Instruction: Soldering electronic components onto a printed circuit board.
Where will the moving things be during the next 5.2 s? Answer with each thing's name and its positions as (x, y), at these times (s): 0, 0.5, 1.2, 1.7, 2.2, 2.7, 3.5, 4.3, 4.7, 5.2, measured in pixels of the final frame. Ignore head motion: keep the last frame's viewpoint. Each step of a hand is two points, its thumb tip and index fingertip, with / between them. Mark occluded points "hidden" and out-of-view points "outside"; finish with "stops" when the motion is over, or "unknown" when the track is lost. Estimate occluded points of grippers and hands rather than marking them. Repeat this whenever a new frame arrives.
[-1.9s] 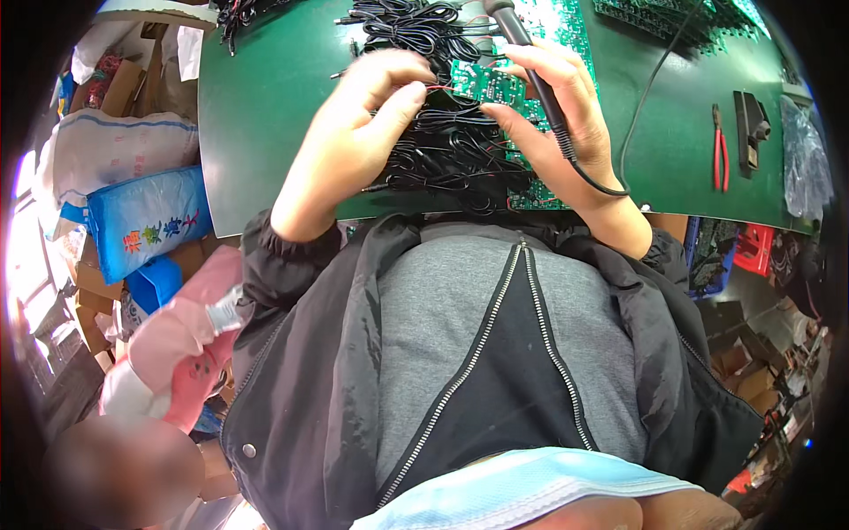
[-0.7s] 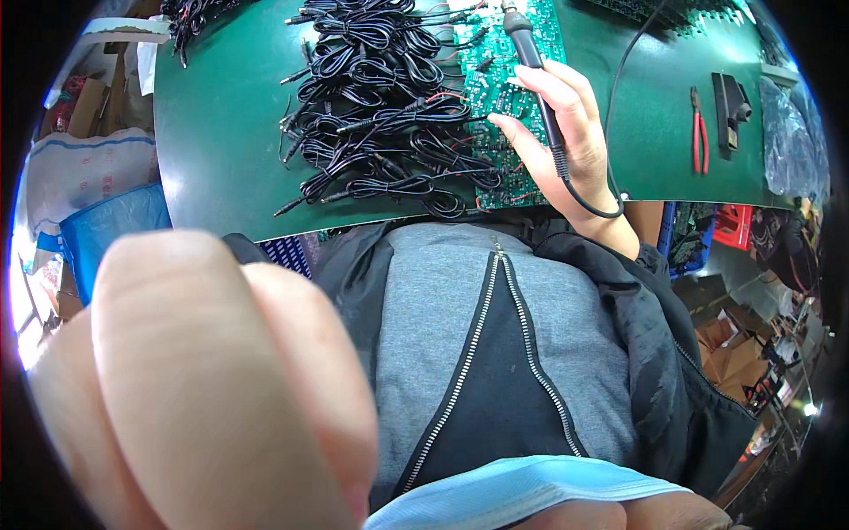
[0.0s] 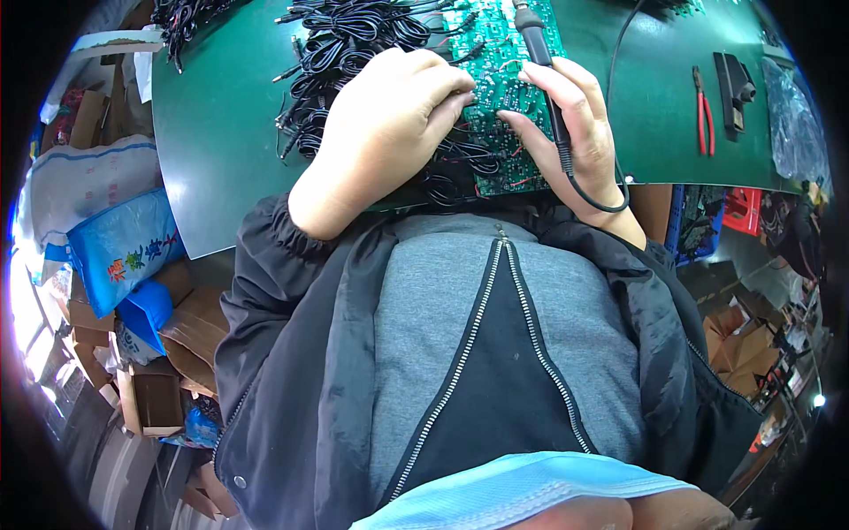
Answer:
black soldering iron: (543, 64) (553, 78) (595, 177) (585, 183) (585, 185) (592, 179) (619, 153) outside outside outside
left hand: (462, 103)/(467, 83) (461, 115)/(468, 102) (475, 129)/(477, 116) (458, 130)/(460, 118) (463, 131)/(468, 117) (454, 132)/(464, 109) (448, 109)/(456, 96) unknown
right hand: (510, 116)/(526, 69) (520, 122)/(541, 77) (618, 201)/(614, 177) (606, 207)/(603, 184) (609, 207)/(604, 186) (615, 204)/(612, 183) (642, 181)/(641, 156) outside outside outside

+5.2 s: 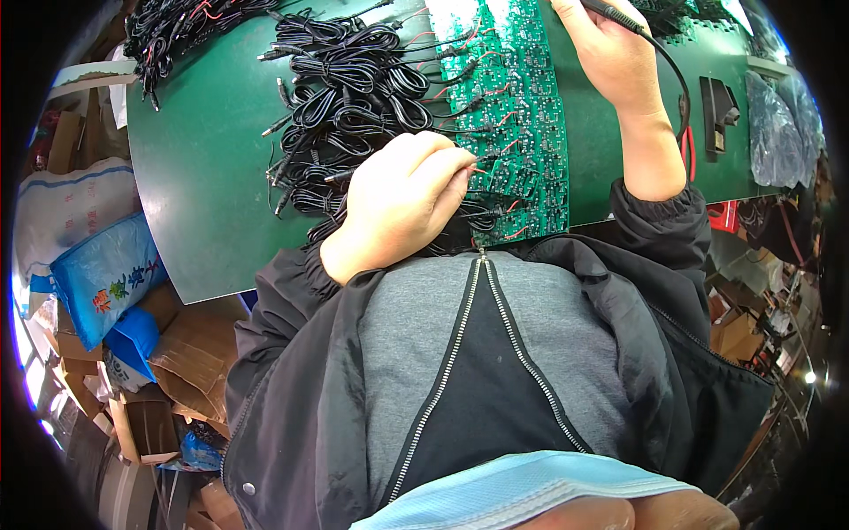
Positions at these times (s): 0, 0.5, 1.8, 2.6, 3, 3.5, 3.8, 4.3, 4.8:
black soldering iron: (588, 4) (651, 58) (543, 205) (562, 195) (563, 196) (565, 197) (551, 201) stops
left hand: (463, 172)/(467, 157) (457, 158)/(459, 146) (432, 163)/(433, 154) (431, 164)/(434, 156) (429, 164)/(434, 155) (434, 163)/(433, 153) (436, 155)/(432, 145) stops
right hand: outside (581, 17)/(578, 3) (560, 225)/(559, 205) (580, 220)/(582, 196) unknown

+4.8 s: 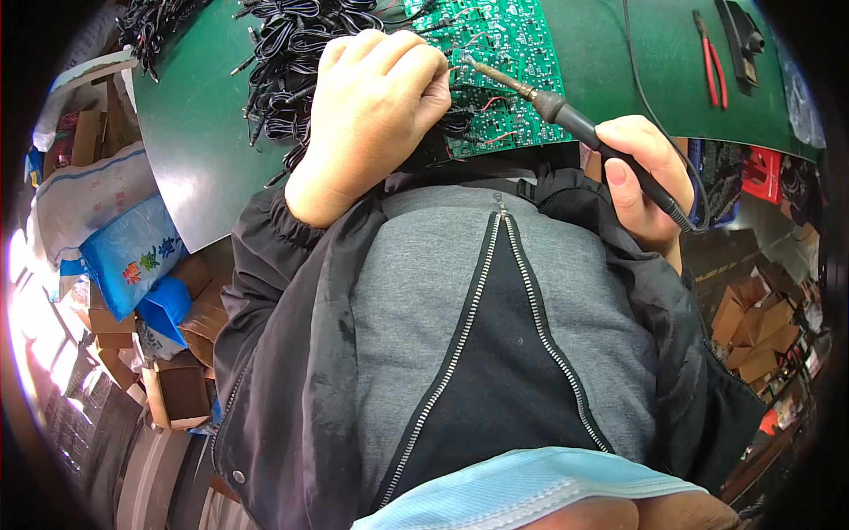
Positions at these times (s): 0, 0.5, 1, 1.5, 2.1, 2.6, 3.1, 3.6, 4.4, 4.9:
black soldering iron: (580, 127) (600, 122) (637, 88) (629, 44) (696, 56) outside outside outside outside outside
small green circuit board with cable: (492, 78) (492, 78) (374, 110) (260, 272) hidden hidden hidden hidden hidden hidden
left hand: (439, 78)/(437, 68) (441, 78)/(439, 69) (290, 123)/(301, 115) (234, 276)/(243, 276) outside outside outside outside outside outside
right hand: (602, 162)/(600, 133) (620, 156)/(623, 126) (678, 137)/(668, 97) (683, 89)/(666, 45) (729, 103)/(723, 69) outside outside outside outside outside

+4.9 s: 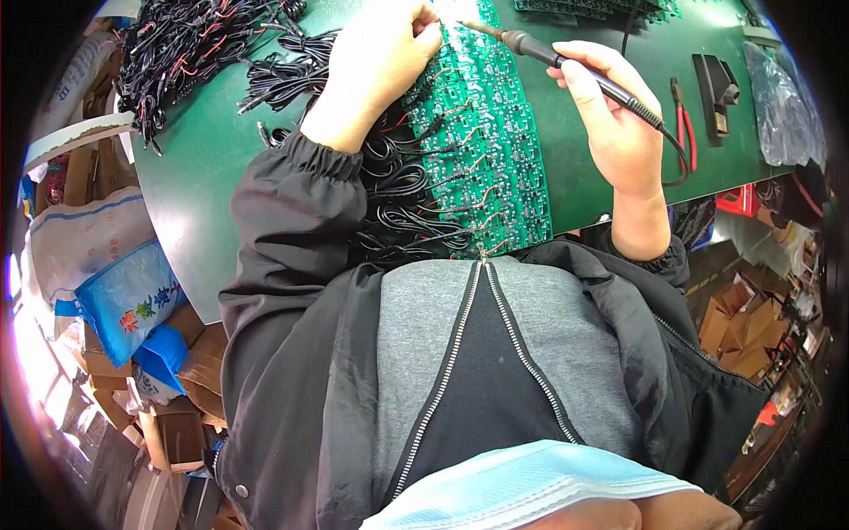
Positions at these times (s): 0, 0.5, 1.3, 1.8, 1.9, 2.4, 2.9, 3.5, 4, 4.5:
black soldering iron: (553, 58) (552, 53) (557, 17) outside outside (541, 8) (549, 43) (567, 30) (558, 27) (559, 23)
left hand: (439, 27)/(425, 22) (442, 27)/(427, 22) (446, 24)/(447, 15) (444, 19)/(441, 2) (444, 18)/outside (436, 19)/(428, 12) (437, 18)/(427, 12) (437, 20)/(428, 11) outside outside
right hand: (570, 72)/(560, 48) (574, 61)/(558, 43) (552, 21)/(546, 2) (516, 1)/outside (515, 0)/outside (539, 15)/outside (566, 48)/(551, 29) (582, 44)/(576, 22) (556, 37)/(556, 15) (561, 40)/(561, 17)

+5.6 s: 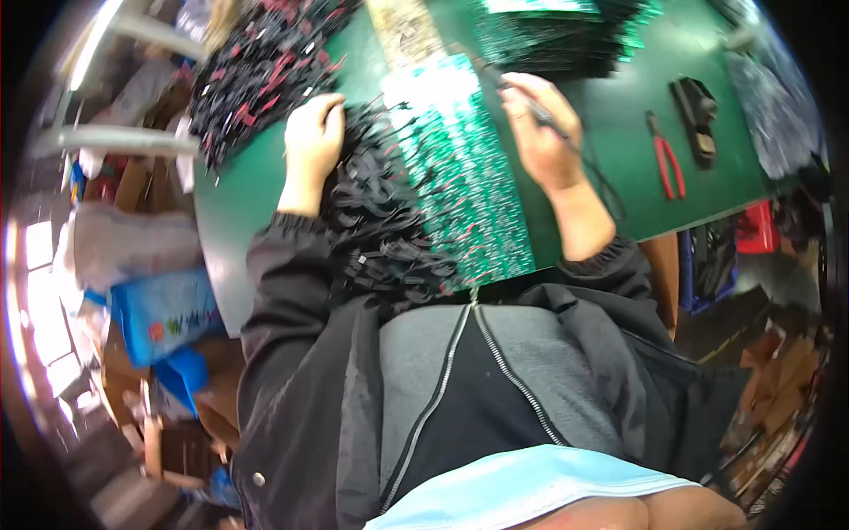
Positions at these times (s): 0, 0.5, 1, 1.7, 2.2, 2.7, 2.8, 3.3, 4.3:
black soldering iron: (524, 99) (492, 100) (493, 94) (491, 89) (478, 101) (494, 86) (494, 90) (498, 87) (494, 95)
coiled black cable: hidden hidden hidden hidden hidden (304, 100) (305, 100) (309, 103) (359, 128)
left hand: (339, 109)/(340, 101) (330, 109)/(321, 110) (327, 109)/(320, 106) (321, 105)/(313, 107) (315, 115)/(313, 114) (320, 94)/(310, 91) (321, 90)/(310, 88) (321, 86)/(323, 79) (371, 95)/(370, 102)
right hand: (510, 96)/(508, 81) (484, 110)/(486, 90) (487, 105)/(488, 87) (484, 98)/(487, 77) (477, 106)/(479, 88) (501, 97)/(497, 77) (504, 101)/(500, 81) (500, 97)/(498, 78) (484, 106)/(489, 89)

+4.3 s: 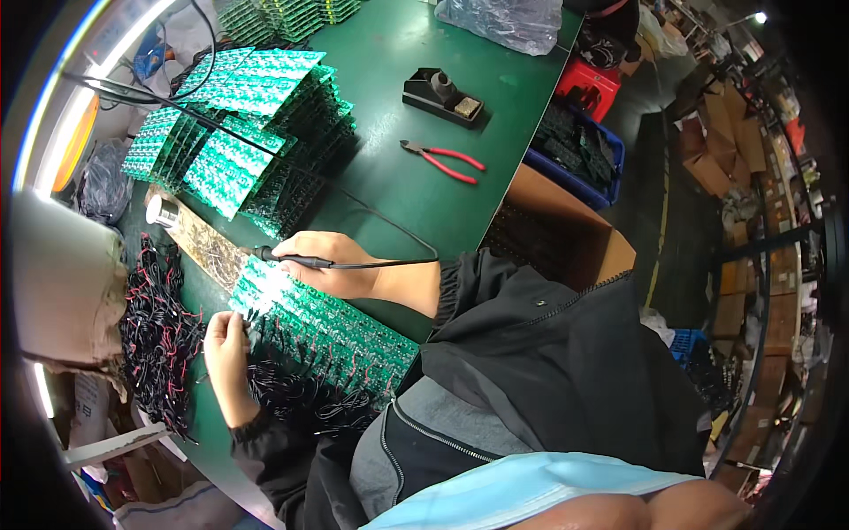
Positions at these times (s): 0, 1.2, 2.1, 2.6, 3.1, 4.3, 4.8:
black soldering iron: (287, 258) (257, 284) (283, 253) (277, 258) (273, 240) (260, 250) (272, 262)
coiled black cable: (244, 344) (232, 375) (226, 357) stops
left hand: (232, 316)/(235, 320) (261, 312)/(265, 306) (252, 283)/(247, 289) stops
right hand: (287, 272)/(280, 257) (260, 301)/(235, 289) (288, 256)/(279, 249) (280, 261)/(272, 255) (273, 249)/(266, 243) (264, 255)/(256, 250) (275, 266)/(268, 261)

